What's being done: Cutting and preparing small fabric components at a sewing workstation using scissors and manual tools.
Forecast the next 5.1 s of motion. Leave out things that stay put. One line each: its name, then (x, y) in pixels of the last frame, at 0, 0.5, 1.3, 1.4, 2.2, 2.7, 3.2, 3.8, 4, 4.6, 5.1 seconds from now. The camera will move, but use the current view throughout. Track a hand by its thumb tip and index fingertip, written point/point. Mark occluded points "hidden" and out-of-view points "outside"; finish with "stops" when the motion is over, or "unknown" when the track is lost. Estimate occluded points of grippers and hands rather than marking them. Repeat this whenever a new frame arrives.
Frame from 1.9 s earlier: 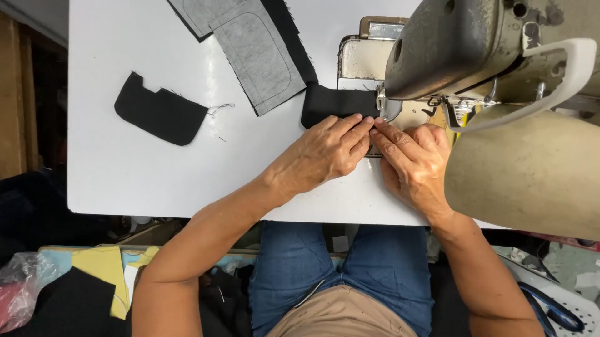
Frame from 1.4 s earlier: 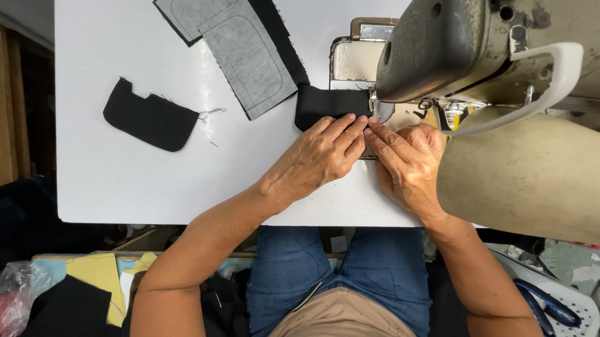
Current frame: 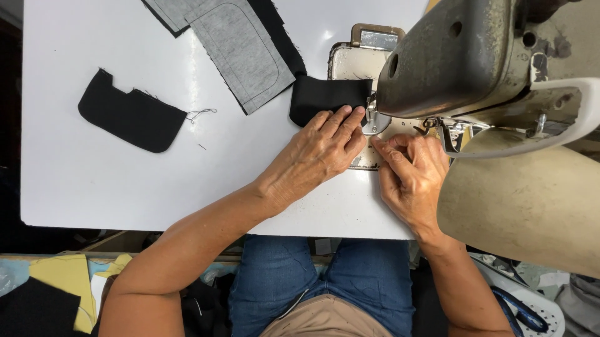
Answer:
black rounded fabric flap: (329, 101) (329, 98) (329, 98) (329, 99) (329, 102) (329, 101) (327, 108) (333, 120) (332, 120) (339, 115) (340, 116)
left hand: (342, 139)/(356, 132) (343, 135)/(355, 129) (343, 133)/(359, 125) (343, 133)/(359, 124) (350, 134)/(360, 125) (351, 134)/(360, 124) (348, 138)/(360, 124) (344, 139)/(344, 138) (344, 136)/(343, 139) (349, 129)/(347, 137) (354, 131)/(347, 139)
right hand: (395, 153)/(374, 143) (395, 152)/(377, 142) (395, 152)/(375, 143) (395, 153)/(375, 144) (395, 150)/(375, 144) (395, 151)/(374, 144) (398, 150)/(380, 141) (374, 135)/(367, 127) (370, 132)/(363, 128) (368, 133)/(361, 131) (362, 136)/(363, 137)

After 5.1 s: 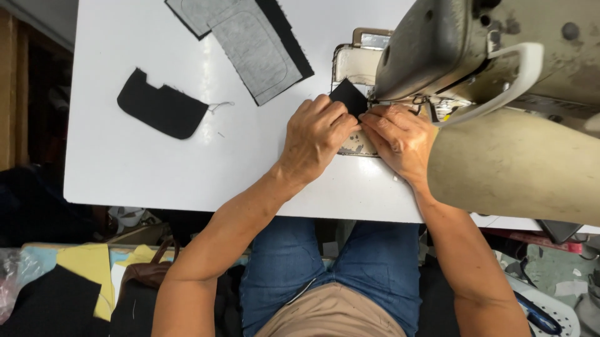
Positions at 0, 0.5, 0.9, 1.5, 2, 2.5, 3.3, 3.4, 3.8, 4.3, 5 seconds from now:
left hand: (355, 118)/(349, 126) (348, 124)/(347, 134) (352, 132)/(359, 129) (347, 137)/(358, 131) (345, 137)/(355, 128) (352, 137)/(356, 128) (355, 134)/(359, 124) (354, 134)/(358, 125) (356, 134)/(358, 125) (356, 133)/(359, 125) (357, 128)/(359, 122)
right hand: (362, 122)/(364, 123) (365, 133)/(362, 134) (367, 141)/(365, 138) (371, 141)/(358, 131) (371, 139)/(357, 126) (373, 137)/(363, 130) (378, 138)/(363, 127) (380, 138)/(362, 127) (381, 140)/(363, 127) (379, 137)/(365, 129) (382, 138)/(365, 121)

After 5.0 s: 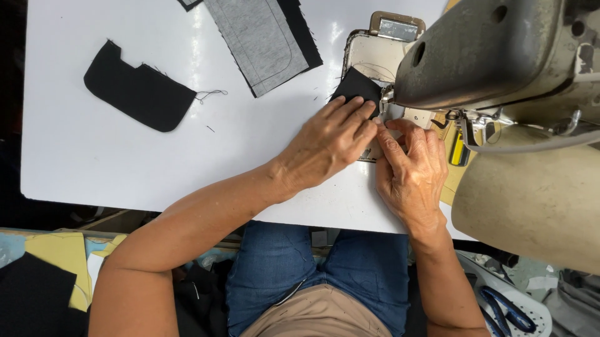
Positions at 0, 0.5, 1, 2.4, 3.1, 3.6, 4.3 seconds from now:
black rounded fabric flap: (352, 101) (355, 107) (356, 110) (356, 118) (356, 113) (357, 107) (356, 102)
left hand: (366, 131)/(370, 125) (367, 129)/(362, 136) (366, 127)/(360, 141) (362, 148)/(356, 159) (361, 148)/(356, 157) (365, 142)/(365, 147) (364, 133)/(365, 139)
right hand: (393, 144)/(376, 124) (382, 131)/(370, 127) (373, 129)/(371, 128) (394, 146)/(373, 140) (390, 146)/(371, 143) (396, 138)/(376, 131) (393, 136)/(379, 130)

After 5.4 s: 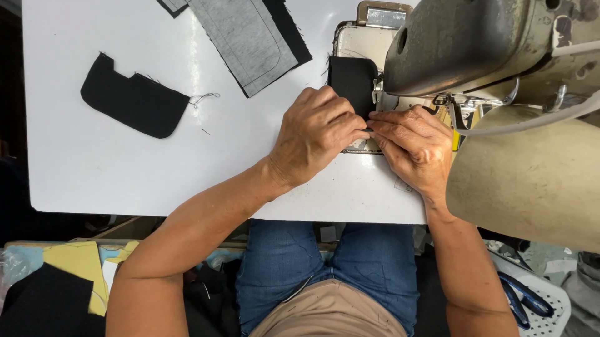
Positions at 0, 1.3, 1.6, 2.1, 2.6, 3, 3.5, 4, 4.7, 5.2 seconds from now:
black rounded fabric flap: (351, 95) (350, 96) (350, 93) (351, 82) (350, 74) (350, 70) (347, 68) (348, 71) (350, 70) (351, 74)
left hand: (367, 124)/(358, 128) (360, 143)/(359, 140) (355, 137)/(363, 134) (355, 129)/(365, 122) (354, 122)/(366, 114) (356, 112)/(358, 108) (348, 104)/(350, 104) (354, 105)/(349, 104) (354, 99)/(353, 105) (344, 120)/(349, 123)
right hand: (369, 123)/(371, 130) (368, 151)/(367, 140) (367, 146)/(367, 134) (367, 136)/(368, 120) (373, 130)/(371, 116) (370, 119)/(373, 111) (364, 111)/(365, 110) (364, 110)/(367, 113) (364, 113)/(367, 118) (369, 128)/(365, 125)

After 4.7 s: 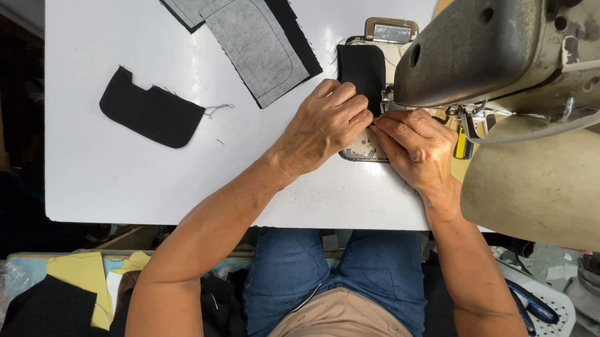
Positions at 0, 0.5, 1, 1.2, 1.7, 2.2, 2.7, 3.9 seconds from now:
black rounded fabric flap: (361, 82) (362, 86) (363, 87) (361, 86) (362, 83) (361, 80) (358, 77) (349, 77)
left hand: (364, 109)/(363, 116) (354, 130)/(359, 133) (352, 139)/(366, 132) (352, 138)/(367, 132) (351, 135)/(369, 128) (352, 130)/(369, 123) (358, 133)/(372, 120) (365, 130)/(378, 115)
right hand: (375, 123)/(377, 128) (379, 137)/(376, 134) (390, 146)/(378, 132) (392, 148)/(381, 135) (382, 148)/(379, 137) (382, 148)/(376, 133) (386, 143)/(376, 119) (394, 140)/(381, 119)

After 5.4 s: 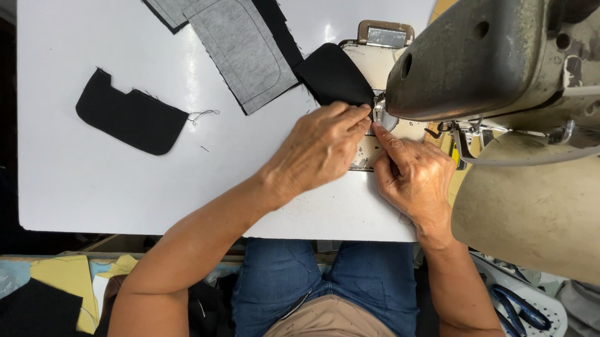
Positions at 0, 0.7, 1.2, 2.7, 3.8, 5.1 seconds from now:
black rounded fabric flap: (337, 82) (329, 102) (336, 105) (331, 100) stops
left hand: (355, 134)/(362, 119) (354, 139)/(365, 130) (348, 131)/(365, 85) (341, 127)/(370, 120) stops
right hand: (388, 149)/(375, 126) (397, 146)/(376, 130) (399, 142)/(373, 123) (386, 135)/(372, 127) (388, 136)/(372, 125) (396, 137)/(372, 124)

